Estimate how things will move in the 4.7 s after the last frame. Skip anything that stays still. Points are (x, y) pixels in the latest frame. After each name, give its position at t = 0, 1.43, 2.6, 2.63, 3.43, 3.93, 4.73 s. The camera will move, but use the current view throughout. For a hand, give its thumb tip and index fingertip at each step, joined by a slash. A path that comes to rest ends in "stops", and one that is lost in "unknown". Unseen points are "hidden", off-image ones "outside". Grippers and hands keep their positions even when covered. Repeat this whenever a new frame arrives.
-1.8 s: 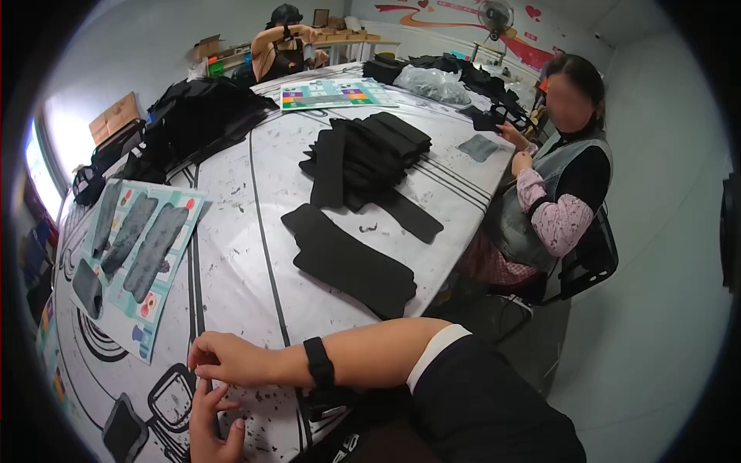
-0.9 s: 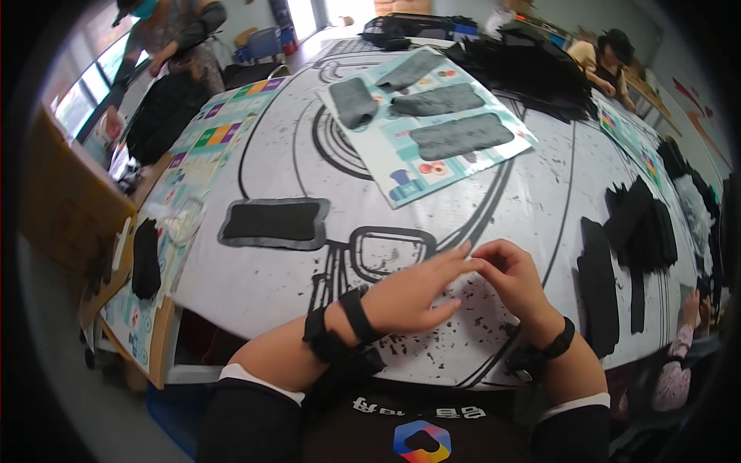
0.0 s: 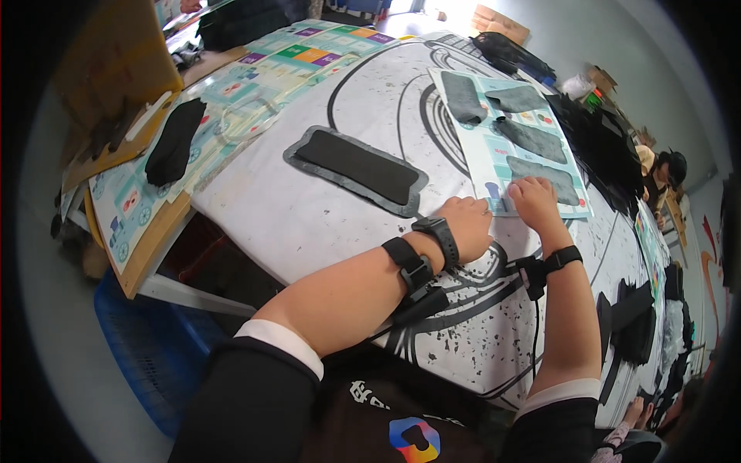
grey mottled fabric piece: (544, 181) (538, 291) (513, 301) (512, 303) (504, 315) (492, 326) (487, 329)
left hand: (486, 239)/(486, 218) (465, 306)/(473, 300) (453, 325)/(453, 321) (449, 324)/(451, 320) (427, 328)/(446, 319) (410, 326)/(425, 321) (387, 315)/(396, 309)
right hand: (514, 189)/(514, 184) (504, 308)/(499, 307) (556, 334)/(551, 326) (554, 340)/(550, 332) (535, 374)/(541, 354) (531, 380)/(531, 368) (529, 383)/(529, 373)

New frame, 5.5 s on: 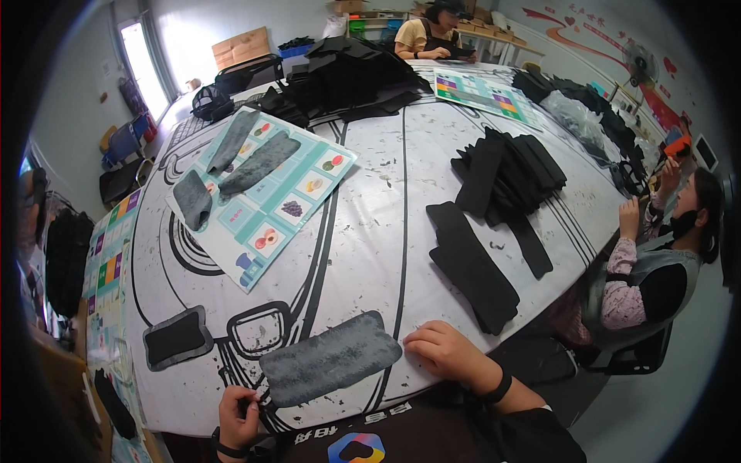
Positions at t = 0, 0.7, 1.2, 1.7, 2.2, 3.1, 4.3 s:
left hand: (253, 404)/(251, 396) (246, 401)/(246, 399) (245, 401)/(246, 395) (248, 398)/(249, 393) (249, 401)/(249, 395) (228, 414)/(229, 407) (199, 380)/(199, 371)

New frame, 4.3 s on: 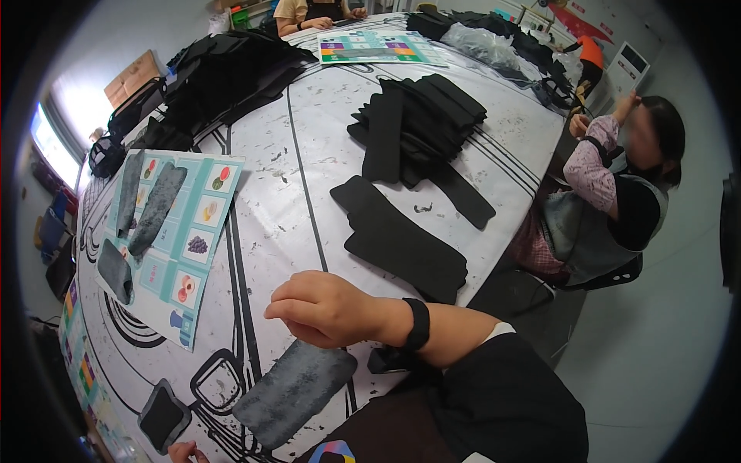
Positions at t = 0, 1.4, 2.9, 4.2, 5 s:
black foam strip: (401, 238) (401, 238) (299, 409) (308, 426) (281, 452)
left hand: (197, 451)/(191, 443) (166, 432)/(156, 425) outside/(237, 455) outside outside
right hand: (291, 318)/(277, 316) (310, 287)/(292, 293) (354, 401)/(337, 395) (323, 419)/(286, 383) (380, 434)/(402, 416)

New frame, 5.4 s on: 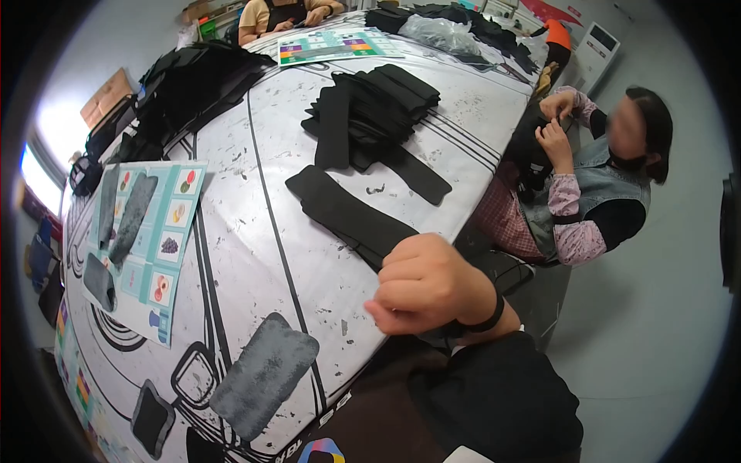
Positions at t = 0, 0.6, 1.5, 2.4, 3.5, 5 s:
black foam strip: (206, 447) (250, 431) (267, 429) (271, 429) (266, 427) (262, 382)
left hand: outside outside outside outside outside/(224, 457) (251, 431)/(249, 439)
right hand: (374, 300)/(408, 304) (293, 413)/(259, 383) (283, 416)/(263, 400) (284, 418)/(265, 403) (325, 402)/(287, 371) (320, 343)/(327, 340)

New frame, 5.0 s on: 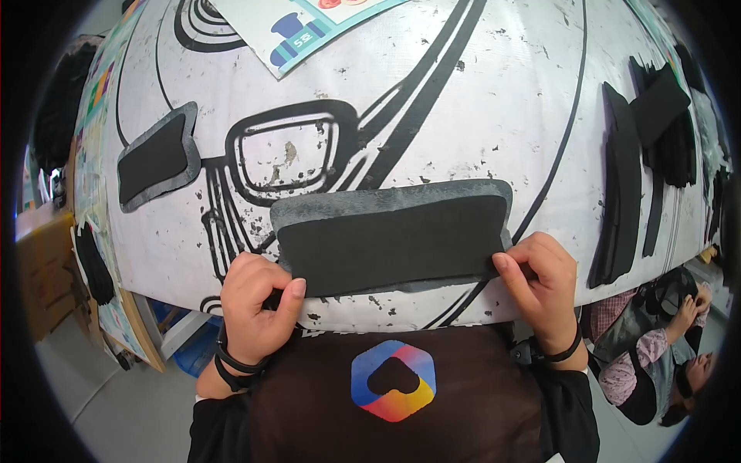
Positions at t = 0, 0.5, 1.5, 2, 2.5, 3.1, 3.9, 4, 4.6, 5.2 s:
black foam strip: (394, 247) (394, 246) (413, 240) (409, 236) (407, 236) (398, 241) (398, 240) (398, 241) (410, 235) (409, 232)
left hand: (298, 281)/(285, 289) (299, 276)/(286, 285) (310, 270)/(297, 283) (303, 266)/(292, 282) (303, 269)/(291, 283) (298, 273)/(285, 284) (300, 270)/(288, 283) (300, 270)/(288, 283) (304, 265)/(295, 280) (307, 262)/(296, 280)
right hand: (495, 259)/(507, 266) (498, 257)/(508, 264) (508, 253)/(518, 264) (503, 255)/(513, 262) (504, 255)/(514, 257) (500, 255)/(512, 257) (495, 253)/(511, 257) (495, 253)/(512, 257) (503, 252)/(519, 258) (499, 249)/(514, 255)

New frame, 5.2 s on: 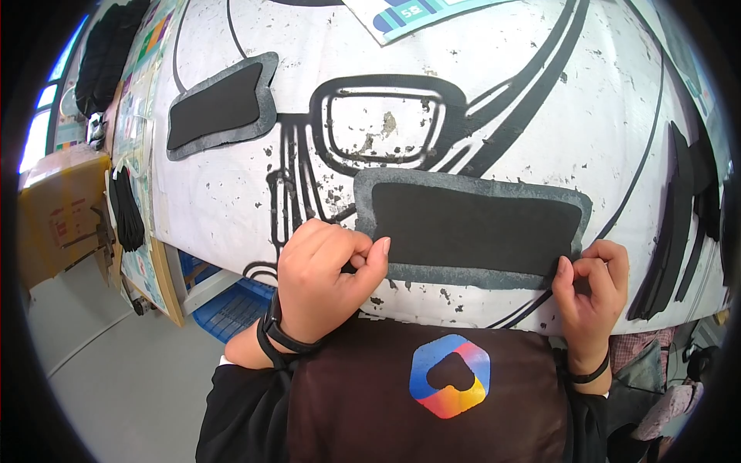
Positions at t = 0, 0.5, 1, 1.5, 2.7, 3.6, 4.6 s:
grey mottled fabric piece: (472, 228) (472, 228) (472, 228) (472, 228) (456, 190) (441, 120) (502, 247)
black foam strip: (476, 229) (451, 211) (475, 192) (475, 192) (429, 172) (421, 118) (465, 176)
left hand: (377, 242)/(363, 259) (366, 236)/(348, 228) (453, 286)/(472, 216) (467, 289)/(480, 216) (378, 206)/(372, 143) (328, 194)/(317, 156) (335, 276)/(336, 227)
right hand: (563, 264)/(576, 273) (547, 257)/(562, 265) (596, 259)/(604, 254) (472, 250)/(481, 179) unknown

